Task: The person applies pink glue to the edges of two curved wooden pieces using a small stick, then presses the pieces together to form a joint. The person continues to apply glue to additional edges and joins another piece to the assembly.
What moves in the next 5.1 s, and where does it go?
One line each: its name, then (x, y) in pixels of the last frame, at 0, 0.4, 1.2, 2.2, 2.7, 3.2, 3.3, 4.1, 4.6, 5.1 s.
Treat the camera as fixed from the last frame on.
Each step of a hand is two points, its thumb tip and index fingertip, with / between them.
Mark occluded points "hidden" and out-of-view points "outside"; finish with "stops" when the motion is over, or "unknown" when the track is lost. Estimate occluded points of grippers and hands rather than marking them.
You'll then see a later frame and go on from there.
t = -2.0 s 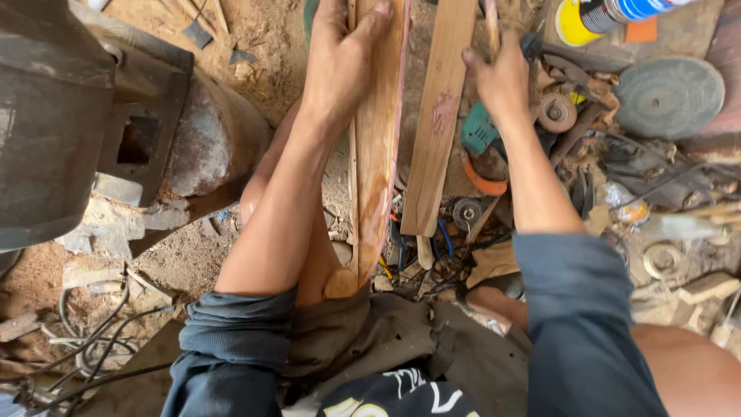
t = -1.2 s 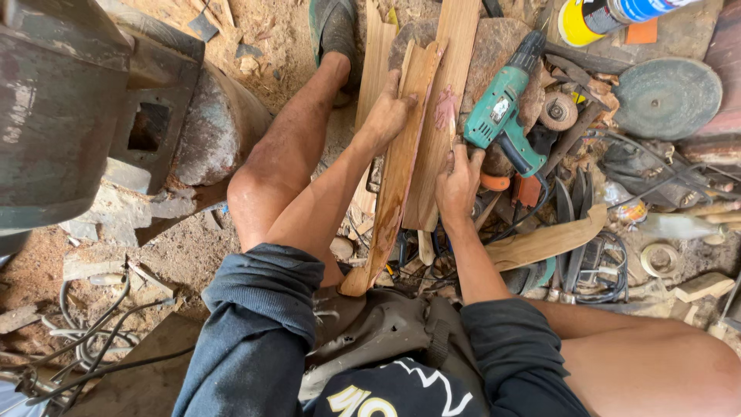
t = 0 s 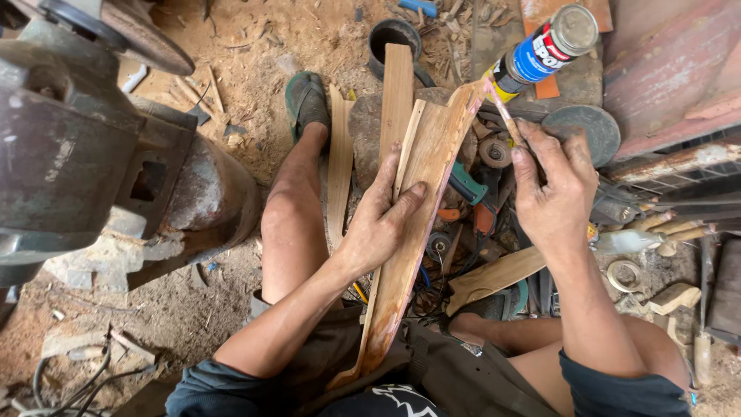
curved wooden sheath half with raised edges: (411, 226) (419, 232) (420, 235) (417, 238) (417, 238) (414, 237) stops
small glue stick with pink tip: (509, 122) (500, 148) (527, 143) (517, 140) (517, 161) (506, 139) (499, 142) (484, 190) (485, 190) (486, 184)
left hand: (422, 189)/(400, 142) (427, 200)/(418, 156) (427, 208)/(423, 166) (425, 209)/(419, 164) (424, 208)/(421, 170) (421, 207)/(418, 169) (421, 207)/(419, 171) (415, 206)/(415, 175) stops
right hand: (518, 151)/(525, 127) (520, 182)/(516, 164) (542, 170)/(543, 149) (541, 175)/(545, 154) (543, 186)/(538, 167) (529, 168)/(534, 151) (520, 167)/(524, 160) (497, 210)/(496, 186) (504, 206)/(505, 188) (511, 199)/(516, 197)

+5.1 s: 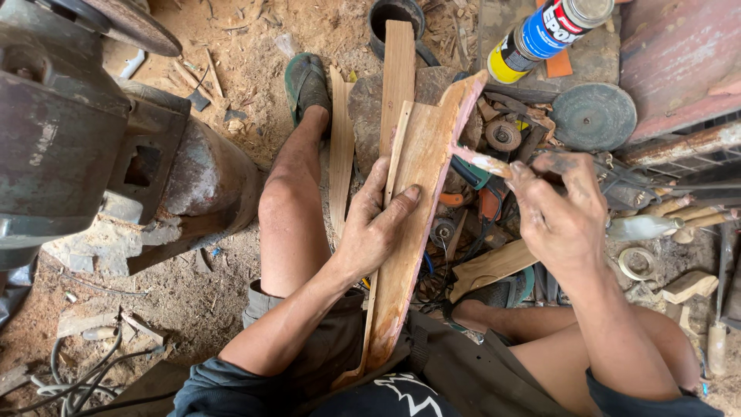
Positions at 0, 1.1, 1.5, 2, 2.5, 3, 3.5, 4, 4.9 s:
curved wooden sheath half with raised edges: (410, 222) (409, 234) (409, 235) (413, 240) (414, 238) (413, 239) (383, 155) (404, 182) (406, 183)
small glue stick with pink tip: (491, 166) (537, 108) (501, 158) (520, 127) (512, 142) (521, 142) (524, 131) (488, 91) (489, 98)
left hand: (415, 191)/(415, 158) (419, 205)/(421, 176) (417, 207)/(417, 179) (421, 211)/(422, 179) (423, 210)/(423, 184) (420, 211)/(422, 186) (382, 112)/(383, 79) (408, 126)/(416, 91) (409, 119)/(412, 77)
right hand: (517, 181)/(522, 179) (553, 132)/(568, 122) (517, 178)/(524, 168) (543, 151)/(550, 146) (535, 166)/(541, 158) (542, 165)/(550, 162) (544, 161)/(554, 148) (510, 107)/(515, 100) (528, 122)/(540, 109)

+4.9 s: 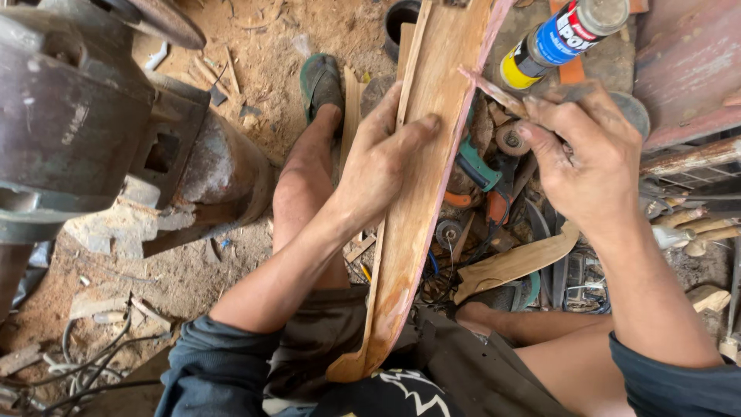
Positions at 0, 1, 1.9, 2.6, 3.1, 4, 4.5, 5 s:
curved wooden sheath half with raised edges: (419, 180) (413, 169) (338, 166) (375, 166) (376, 169) (382, 168) (377, 134) (373, 140)
small glue stick with pink tip: (504, 98) (627, 123) (420, 166) (422, 162) (412, 167) (419, 180) (434, 197) (425, 199)
left hand: (425, 117)/(429, 77) (340, 131)/(444, 164) (325, 164)/(348, 141) (359, 160)/(373, 155) (354, 160)/(378, 154) (364, 161)/(387, 156) (369, 117)/(400, 101) (370, 100)/(390, 107)
right hand: (542, 123)/(554, 111) (612, 86)/(600, 81) (420, 188)/(423, 183) (423, 186)/(422, 178) (423, 193)/(420, 184) (427, 199)/(429, 193) (446, 211)/(449, 195) (436, 213)/(436, 202)

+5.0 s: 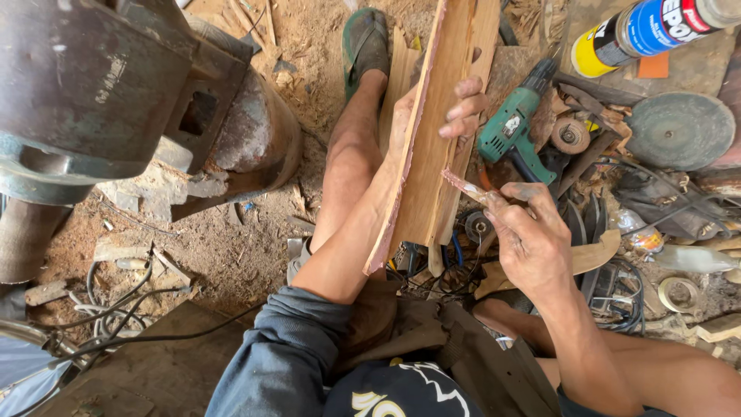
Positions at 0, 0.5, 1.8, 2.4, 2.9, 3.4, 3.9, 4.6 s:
curved wooden sheath half with raised edges: (432, 122) (425, 125) (416, 120) (414, 118) (412, 118) (411, 111) (406, 109) (427, 102)
small glue stick with pink tip: (478, 195) (476, 214) (467, 223) (464, 232) (468, 228) (466, 225) (470, 241) (552, 193)
left hand: (436, 74)/(459, 86) (433, 69)/(449, 85) (416, 69)/(430, 88) (410, 63)/(428, 80) (404, 62)/(424, 79) (406, 66)/(420, 81) (399, 70)/(417, 80) (439, 82)/(456, 65)
right hand: (488, 212)/(492, 201) (492, 231)/(488, 213) (481, 237)/(487, 236) (484, 246)/(477, 234) (486, 244)/(492, 237) (478, 243)/(490, 233) (482, 256)/(487, 245) (520, 213)/(522, 190)

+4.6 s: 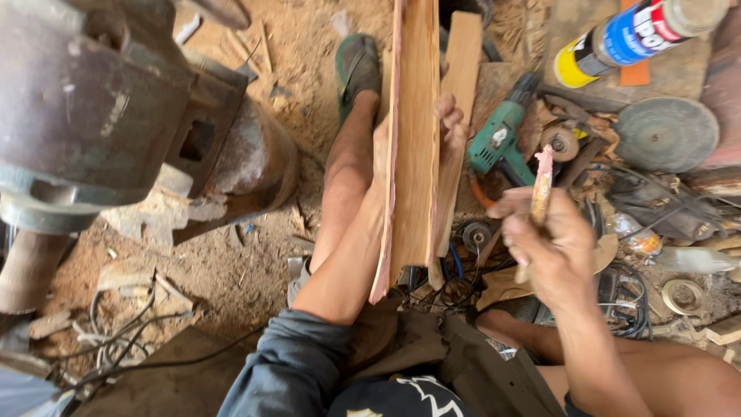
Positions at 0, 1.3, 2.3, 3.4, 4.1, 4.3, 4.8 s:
curved wooden sheath half with raised edges: (415, 122) (403, 144) (425, 147) (522, 136) (530, 149) (524, 147) (521, 140)
small glue stick with pink tip: (540, 203) (456, 168) (453, 158) (587, 149) (575, 157) (570, 168) (599, 171)
left hand: (425, 103)/(440, 86) (406, 143)/(407, 124) (427, 143)/(430, 123) (535, 109)/(547, 58) (550, 129)/(559, 76) (543, 125)/(553, 77) (540, 118)/(548, 73)
right hand: (510, 223)/(511, 201) (458, 183)/(463, 178) (450, 184)/(453, 170) (603, 175)/(605, 164) (591, 180)/(580, 168) (586, 189)/(577, 177) (615, 194)/(620, 177)

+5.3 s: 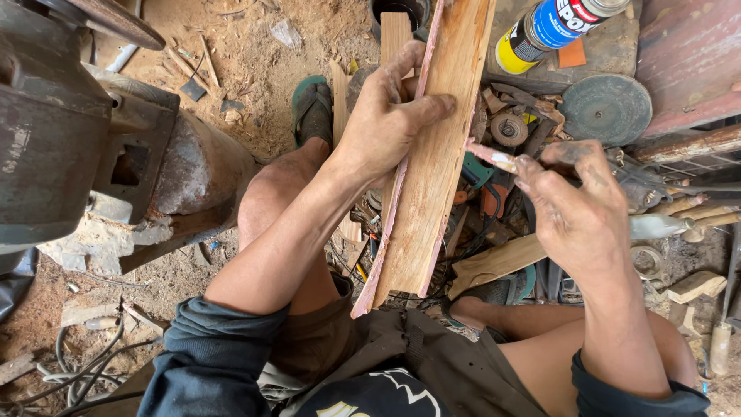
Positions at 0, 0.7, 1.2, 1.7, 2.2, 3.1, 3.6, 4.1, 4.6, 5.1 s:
curved wooden sheath half with raised edges: (438, 133) (437, 134) (436, 135) (431, 134) (426, 135) (423, 136) (414, 123) stops
small glue stick with pink tip: (501, 160) (510, 163) (498, 165) (494, 189) (482, 189) (475, 196) (477, 211) (476, 198) (478, 197) (471, 214)
left hand: (450, 103)/(452, 57) (452, 106)/(454, 58) (445, 101)/(444, 55) (439, 97)/(434, 51) (432, 96)/(428, 55) (431, 97)/(429, 62) (418, 83)/(417, 38) (416, 87)/(408, 33) stops
right hand: (523, 182)/(524, 168) (531, 176)/(535, 163) (521, 184)/(519, 169) (515, 202)/(514, 189) (501, 205)/(500, 193) (494, 212)/(499, 198) (498, 225)/(499, 207) (496, 213)/(504, 199) (498, 213)/(506, 195) (494, 231)/(493, 212)

